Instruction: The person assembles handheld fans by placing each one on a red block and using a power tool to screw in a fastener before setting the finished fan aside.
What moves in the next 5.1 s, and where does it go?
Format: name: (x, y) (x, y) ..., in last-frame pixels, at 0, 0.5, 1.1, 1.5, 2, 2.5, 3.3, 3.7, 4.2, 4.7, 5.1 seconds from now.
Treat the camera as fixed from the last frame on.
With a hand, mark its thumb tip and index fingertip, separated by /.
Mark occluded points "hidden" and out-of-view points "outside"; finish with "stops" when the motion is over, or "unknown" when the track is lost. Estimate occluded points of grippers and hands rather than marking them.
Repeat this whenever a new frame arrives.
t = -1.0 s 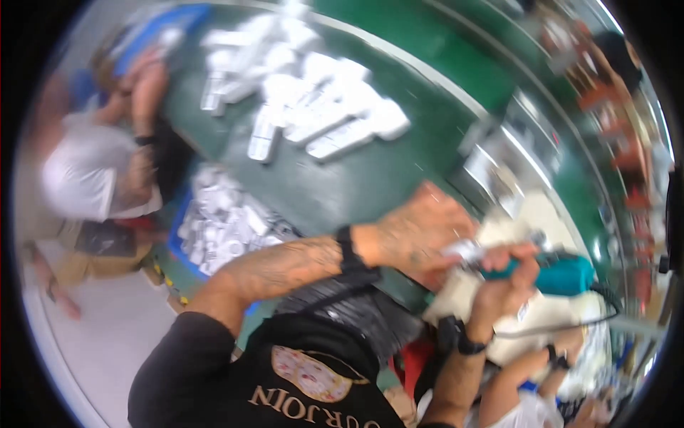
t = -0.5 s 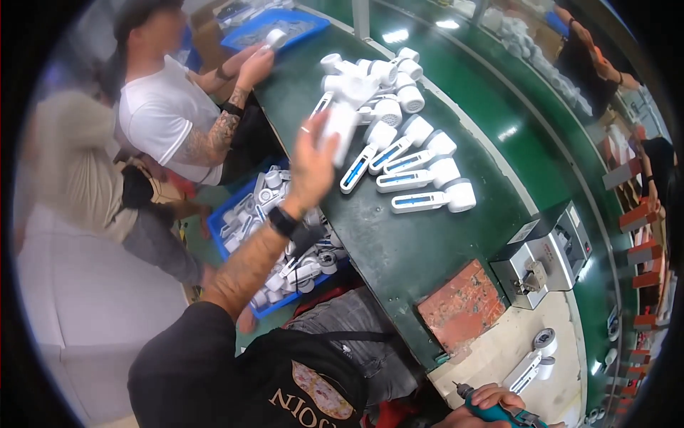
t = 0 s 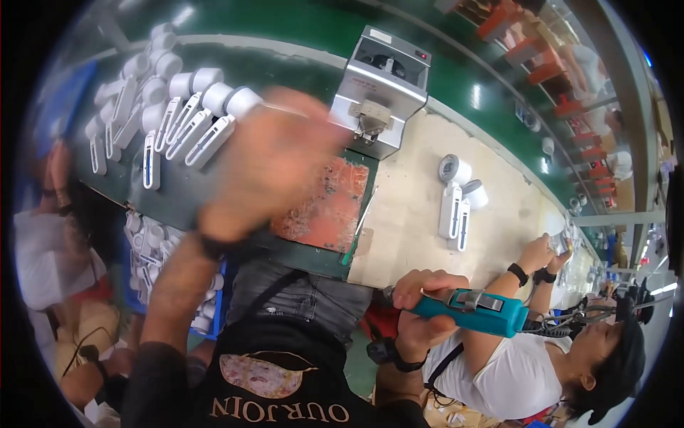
teal electric screwdriver: (472, 310) (475, 324) (500, 228) (435, 72) (443, 140) (438, 153) (438, 96) (437, 73) (430, 70) (448, 166) (433, 181)
white handheld fan: (450, 195) (452, 175) (357, 201) (342, 201) (352, 200) (351, 202) (372, 194) (347, 199) (345, 201) (351, 199) (345, 201)
left hand: (281, 153)/(288, 134) (446, 192)/(433, 176) (346, 204)/(349, 181) (347, 216)/(355, 180) (349, 214)/(355, 180) (347, 215)/(354, 181) (367, 213)/(365, 182) (342, 215)/(346, 182) (346, 214)/(354, 180) (344, 209)/(349, 180) (342, 206)/(352, 182)
right hand: (445, 337)/(432, 281) (449, 343)/(433, 292) (501, 236)/(456, 179) (408, 59)/(394, 65) (423, 125)/(398, 116) (420, 146)/(397, 134) (440, 119)/(412, 120) (405, 58)/(390, 61) (399, 57)/(386, 69) (427, 150)/(401, 139) (407, 180)/(396, 164)

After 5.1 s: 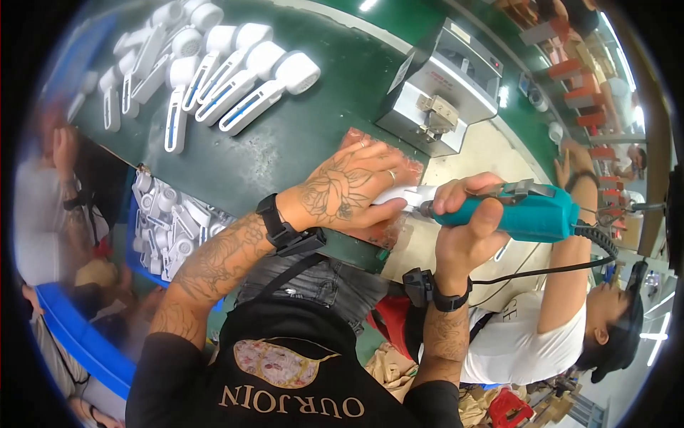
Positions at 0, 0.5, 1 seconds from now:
teal electric screwdriver: (511, 211) (503, 225) (488, 306)
white handheld fan: (402, 198) (414, 211) (176, 34)
left hand: (396, 202)/(411, 180) (397, 216)/(407, 195) (178, 57)/(167, 33)
right hand: (494, 207)/(474, 180) (498, 226)/(473, 196) (489, 332)/(474, 271)

